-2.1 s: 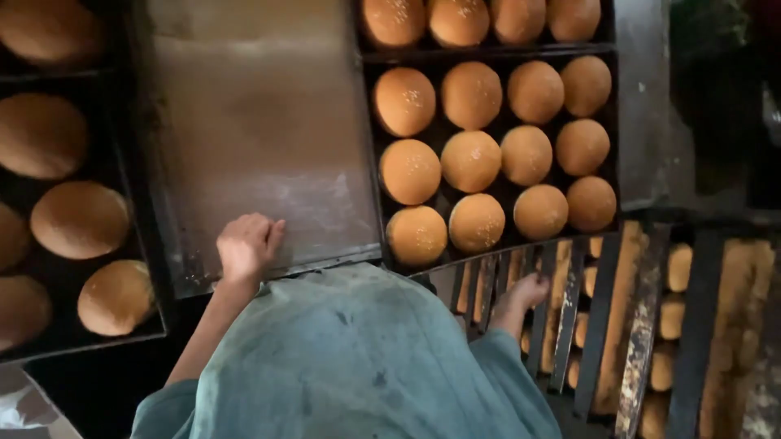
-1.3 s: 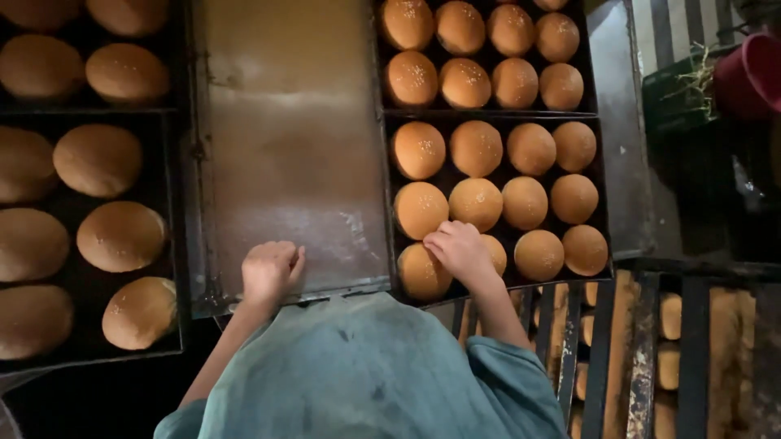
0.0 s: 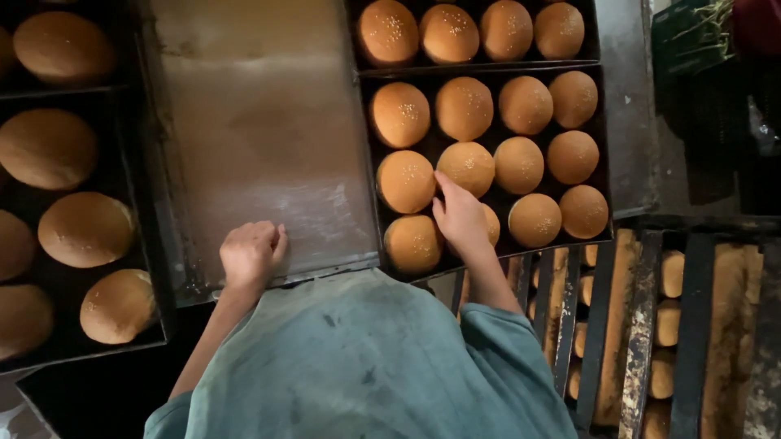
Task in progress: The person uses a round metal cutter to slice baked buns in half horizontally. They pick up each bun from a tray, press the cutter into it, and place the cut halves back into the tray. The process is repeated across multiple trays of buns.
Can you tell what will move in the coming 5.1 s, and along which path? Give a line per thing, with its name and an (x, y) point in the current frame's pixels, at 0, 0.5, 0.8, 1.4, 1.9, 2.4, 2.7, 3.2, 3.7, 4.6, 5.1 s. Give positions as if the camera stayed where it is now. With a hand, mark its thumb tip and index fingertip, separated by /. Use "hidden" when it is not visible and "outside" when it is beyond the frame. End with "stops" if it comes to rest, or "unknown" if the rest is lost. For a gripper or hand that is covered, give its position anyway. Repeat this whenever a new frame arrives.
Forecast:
round metal ring cutter: hidden hidden hidden hidden (412, 201) (407, 194) (409, 197) (418, 214) (324, 178) (299, 196) (299, 196)
right hand: (436, 201)/(437, 171) (434, 201)/(434, 194) (431, 204)/(433, 204) (435, 208)/(433, 206) (421, 220)/(432, 196) (430, 195)/(428, 178) (434, 195)/(433, 188) (443, 209)/(436, 186) (316, 218)/(315, 195) (402, 195)/(419, 154) (433, 169)/(429, 161)

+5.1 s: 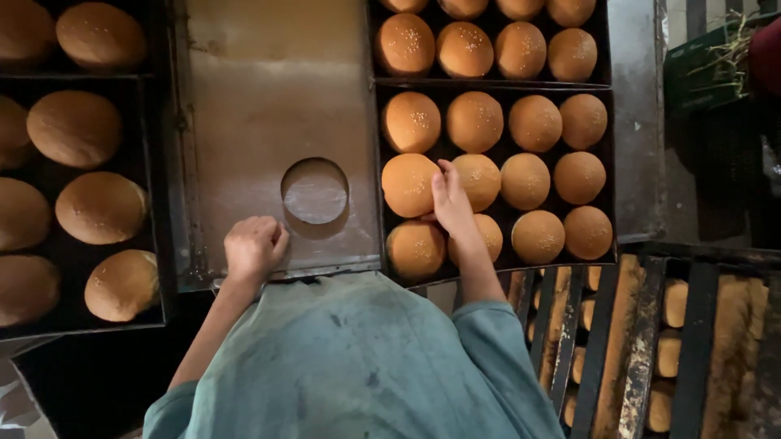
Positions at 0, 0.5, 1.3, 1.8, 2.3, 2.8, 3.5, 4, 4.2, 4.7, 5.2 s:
sesame bun: (415, 249) (415, 249) (406, 246) (411, 252) (476, 245) (500, 262) (417, 242) (404, 245) stops
sesame bun: (411, 122) (411, 122) (411, 122) (411, 122) (411, 122) (411, 122) (411, 122) (411, 122) (411, 122) (394, 125) (412, 121)
round metal ring cutter: hidden hidden hidden hidden (410, 251) (417, 252) (253, 170) (216, 164) (211, 151) stops
left hand: (284, 227)/(273, 240) (284, 227)/(273, 240) (283, 227)/(272, 241) (284, 228)/(273, 241) (328, 229)/(314, 240) (398, 279)/(397, 271) (271, 201)/(263, 194) (250, 194)/(245, 182) stops
right hand: (445, 173)/(441, 166) (407, 274)/(399, 227) (401, 282)/(390, 237) (403, 286)/(399, 250) (472, 271)/(496, 227) (521, 285)/(531, 244) (404, 271)/(420, 227) (393, 246)/(394, 206) (386, 172)/(396, 137) (389, 153)/(380, 104) (406, 145)/(409, 104)

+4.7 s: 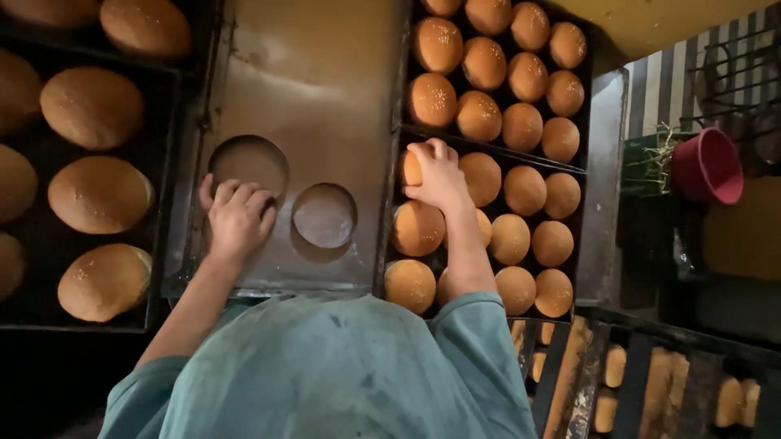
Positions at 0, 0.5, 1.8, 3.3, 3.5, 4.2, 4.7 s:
sesame bun: (422, 168) (443, 170) (418, 209) (425, 154) stops
sesame bun: (465, 282) (465, 282) (465, 282) (465, 264) (468, 262) (484, 269) (427, 258)
round metal ring cutter: hidden (429, 166) (319, 180) (222, 161) (229, 164) (237, 165) (237, 165)
round metal ring cutter: hidden hidden hidden hidden hidden (473, 263) (417, 242)
left hand: (272, 206)/(270, 198) (272, 204)/(268, 197) (328, 210)/(313, 178) (244, 204)/(243, 186) (250, 205)/(247, 189) (323, 229)/(320, 204) (394, 276)/(392, 237)
right hand: (408, 190)/(409, 146) (428, 188)/(440, 153) (418, 229)/(431, 179) (444, 279)/(477, 236) (446, 282)/(472, 237) (467, 283)/(507, 251) (402, 279)/(444, 243)

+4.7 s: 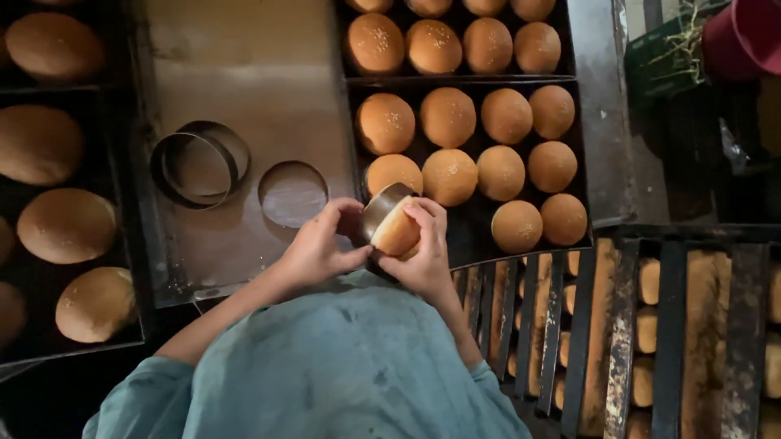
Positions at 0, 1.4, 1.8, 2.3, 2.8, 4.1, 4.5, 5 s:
sesame bun: (399, 227) (443, 240) stops
round metal ring cutter: (383, 212) (277, 176) stops
round metal ring cutter: hidden hidden hidden hidden (442, 170) (267, 166) (274, 163) (274, 163)
left hand: (369, 251)/(359, 212) (282, 236)/(264, 203) (278, 236)/(264, 201) (278, 233)/(264, 201) (281, 234)/(264, 199) (284, 209)/(284, 175) (278, 218)/(274, 186) (272, 233)/(272, 215)
right hand: (376, 253)/(409, 207) (430, 188)/(455, 150) (421, 194)/(442, 147) (423, 194)/(441, 154) (436, 201)/(467, 163) (451, 195)/(480, 150) (439, 196)/(451, 156) (424, 147)/(453, 95)

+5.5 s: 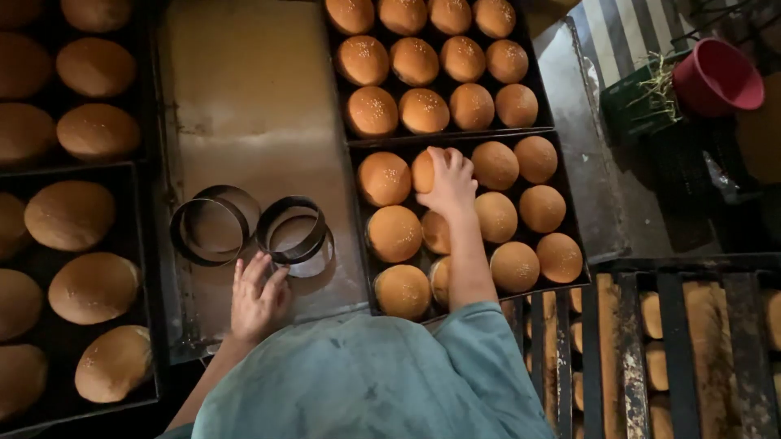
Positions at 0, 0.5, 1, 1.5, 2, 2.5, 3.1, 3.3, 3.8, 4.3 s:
sesame bun: (436, 172) (455, 190) (511, 238) (541, 268) (434, 164) (417, 155) stops
sesame bun: (495, 217) (495, 217) (495, 217) (495, 217) (495, 217) (482, 215) (483, 207) (484, 203) (496, 208) (427, 246)
round metal ring cutter: hidden hidden hidden (444, 164) (279, 231) (224, 189) stops
round metal ring cutter: hidden hidden hidden hidden hidden hidden hidden hidden (478, 209) (430, 249)
left hand: (284, 284)/(286, 268) (280, 279)/(283, 265) (397, 229)/(413, 215) (414, 186)/(417, 187) (273, 279)/(278, 262) (238, 226)/(243, 215) (228, 259)/(229, 245) (228, 262)/(226, 249) (307, 269)/(309, 252) (409, 296)/(409, 261)
right hand: (422, 202)/(433, 151) (443, 203)/(482, 162) (493, 265)/(541, 219) (526, 299)/(575, 252) (418, 187)/(435, 137) (471, 221)/(492, 189) (471, 230)/(489, 182) (469, 227)/(486, 177) (468, 234)/(515, 172) (417, 289)/(457, 219)

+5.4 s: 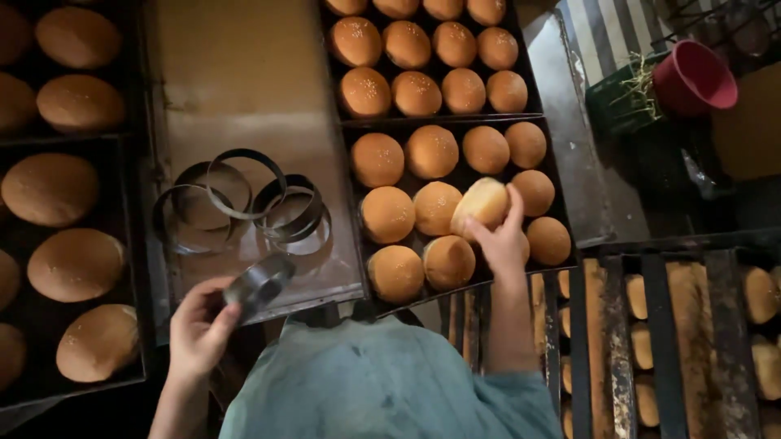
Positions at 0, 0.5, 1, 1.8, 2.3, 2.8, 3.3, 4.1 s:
sesame bun: (481, 209) (476, 193) stops
sesame bun: (522, 250) (522, 250) (522, 250) (506, 229) (508, 229) (591, 228) (619, 257) (490, 256)
round metal ring cutter: (259, 287) (175, 281) (201, 256) (201, 256) (201, 256) (201, 256) (201, 256) hidden
round metal ring cutter: hidden hidden hidden hidden hidden (496, 238) (486, 244) (203, 175)
left hand: (245, 305)/(240, 282) (168, 304)/(130, 301) (181, 282)/(145, 278) (182, 279)/(151, 274) (182, 280)/(153, 274) (439, 255)/(443, 245) (465, 264)/(464, 261) (233, 226)/(233, 212)
right hand: (471, 220)/(506, 183) (462, 216)/(489, 174) (450, 217)/(470, 172) (462, 270)/(470, 222) (468, 271)/(477, 231) (539, 260)/(589, 229) (562, 288)/(629, 266) (477, 262)/(489, 224)

